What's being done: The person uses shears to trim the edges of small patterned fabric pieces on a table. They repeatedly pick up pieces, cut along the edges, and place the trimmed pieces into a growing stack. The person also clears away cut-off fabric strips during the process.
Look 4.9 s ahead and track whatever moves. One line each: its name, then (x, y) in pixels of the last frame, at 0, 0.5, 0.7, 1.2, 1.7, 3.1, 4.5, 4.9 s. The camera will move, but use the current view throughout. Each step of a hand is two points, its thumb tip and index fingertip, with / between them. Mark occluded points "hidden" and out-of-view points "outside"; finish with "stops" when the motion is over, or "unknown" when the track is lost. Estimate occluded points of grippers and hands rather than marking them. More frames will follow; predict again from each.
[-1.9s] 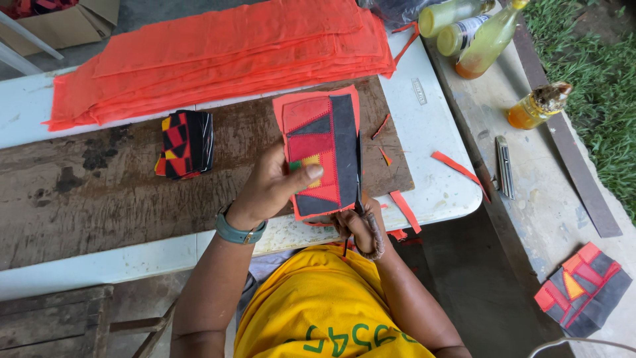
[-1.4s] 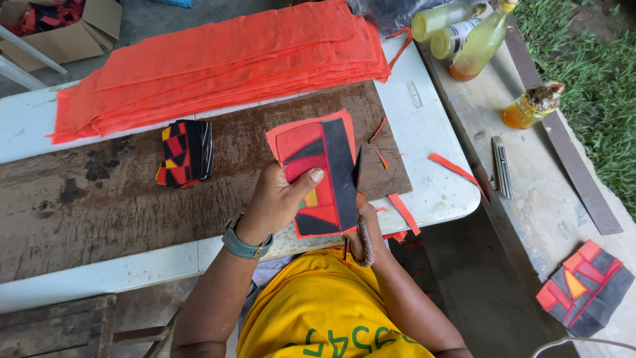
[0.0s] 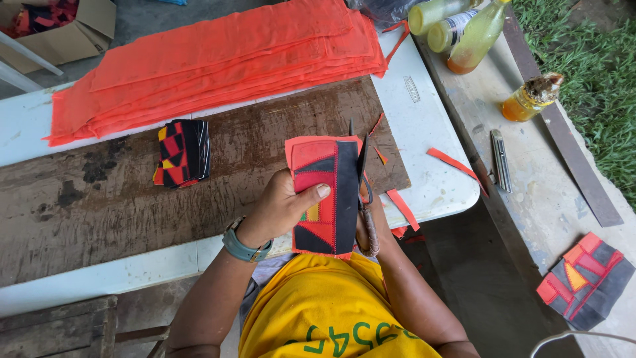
metal shears with wrapped handle: (361, 187) (359, 182) (378, 171) (387, 164) (348, 183) (355, 186) (351, 193) (348, 196)
patchwork fabric piece with green and yellow patches: (324, 196) (317, 196) (305, 229) (290, 155) (285, 141) (296, 156) (278, 126) (293, 132)
left hand: (328, 188)/(336, 176) (324, 191)/(332, 177) (320, 206)/(334, 168) (320, 157)/(325, 146) (327, 148)/(328, 150) (331, 166)/(334, 160) (295, 168)/(303, 144) (298, 175)/(311, 152)
right hand: (339, 197)/(336, 179) (343, 199)/(338, 203) (366, 199)/(353, 191) (358, 182)/(354, 180) (335, 199)/(333, 194) (338, 198)/(337, 202) (339, 215)/(336, 209) (335, 220)/(330, 203)

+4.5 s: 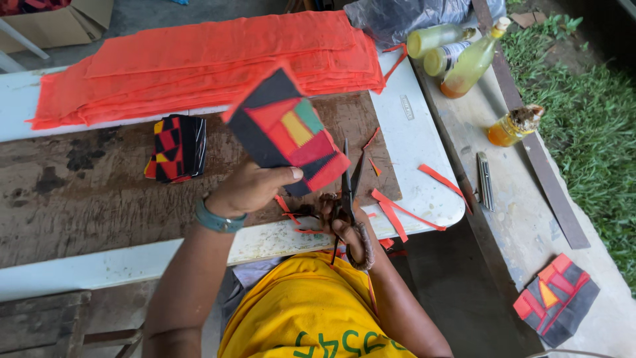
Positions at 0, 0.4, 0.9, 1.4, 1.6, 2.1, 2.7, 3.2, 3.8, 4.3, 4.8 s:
metal shears with wrapped handle: (348, 202) (345, 205) (345, 205) (344, 203) (337, 213) (342, 202) (343, 204) (346, 204) (347, 206) (343, 210) (348, 220)
patchwork fabric piece with green and yellow patches: (286, 131) (299, 138) (297, 139) (291, 122) (285, 122) (303, 142) (306, 142) (310, 153) (310, 155) (307, 161) (311, 176)
left hand: (299, 173)/(308, 151) (300, 181)/(315, 159) (298, 181)/(311, 158) (299, 149)/(305, 123) (295, 146)/(298, 125) (308, 164)/(310, 150) (310, 165)/(310, 152) (315, 172)/(315, 158) (316, 175)/(316, 163) (307, 160)/(311, 154) (312, 171)/(317, 163)
right hand: (335, 222)/(332, 217) (331, 227)/(327, 211) (334, 223)/(333, 225) (333, 223)/(330, 226) (333, 238)/(323, 234) (326, 219)/(324, 218) (327, 218)/(328, 219) (330, 214)/(327, 214) (333, 217)/(329, 217) (324, 216)/(323, 216) (323, 219)/(321, 221)

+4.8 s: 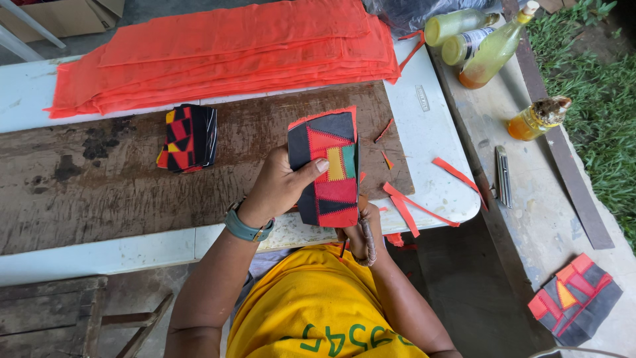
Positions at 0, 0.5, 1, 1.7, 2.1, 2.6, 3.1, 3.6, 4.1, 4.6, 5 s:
metal shears with wrapped handle: (362, 214) (363, 195) (369, 182) (385, 176) (397, 163) (356, 189) (359, 189) (356, 185) (363, 185) (367, 184) (388, 188)
patchwork fabric piece with green and yellow patches: (326, 168) (334, 180) (339, 196) (317, 215) (316, 183) (304, 149) (304, 147) (303, 142) (311, 155) (316, 168) (314, 155)
left hand: (327, 163)/(332, 155) (333, 174)/(337, 168) (338, 185)/(342, 171) (330, 200)/(342, 165) (356, 196)/(354, 180) (341, 155)/(343, 157) (340, 155)/(343, 150) (333, 153)/(334, 145) (339, 165)/(345, 161) (342, 179)/(348, 176) (315, 178)/(313, 161)
right hand: (336, 212)/(334, 214) (341, 205)/(334, 192) (349, 189)/(339, 184) (365, 201)/(361, 202) (364, 182)/(361, 174) (341, 206)/(339, 195) (343, 199)/(342, 203) (342, 201)/(342, 204) (345, 198)/(339, 200) (349, 199)/(343, 205) (370, 194)/(359, 198)

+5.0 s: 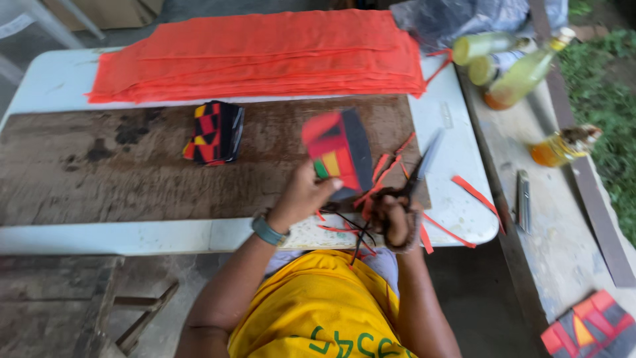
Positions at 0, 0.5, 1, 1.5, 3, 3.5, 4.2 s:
metal shears with wrapped handle: (407, 194) (440, 198) (535, 205) (552, 207) (400, 177) (389, 178) (397, 184)
patchwork fabric piece with green and yellow patches: (338, 154) (220, 133) (226, 125) (226, 125) (221, 125) (237, 125) (233, 134)
stack of patchwork fabric pieces: (215, 133) (215, 133) (215, 133) (215, 133) (224, 128) (238, 129) (234, 137)
long orange fabric strip: (478, 196) (478, 196) (478, 196) (488, 186) hidden hidden hidden
thin tapered orange fabric strip: (444, 230) (444, 230) (444, 230) (472, 201) hidden hidden hidden
left hand: (337, 177)/(336, 160) (226, 144)/(199, 109) (404, 260)/(419, 240) (469, 209)/(472, 190) (248, 134)/(206, 92) (257, 136)/(222, 90) (222, 64)/(214, 65)
right hand: (388, 199)/(377, 202) (425, 197)/(419, 207) (511, 203)/(499, 203) (525, 206)/(513, 206) (392, 182)/(408, 183) (388, 187)/(401, 176) (392, 190)/(408, 189)

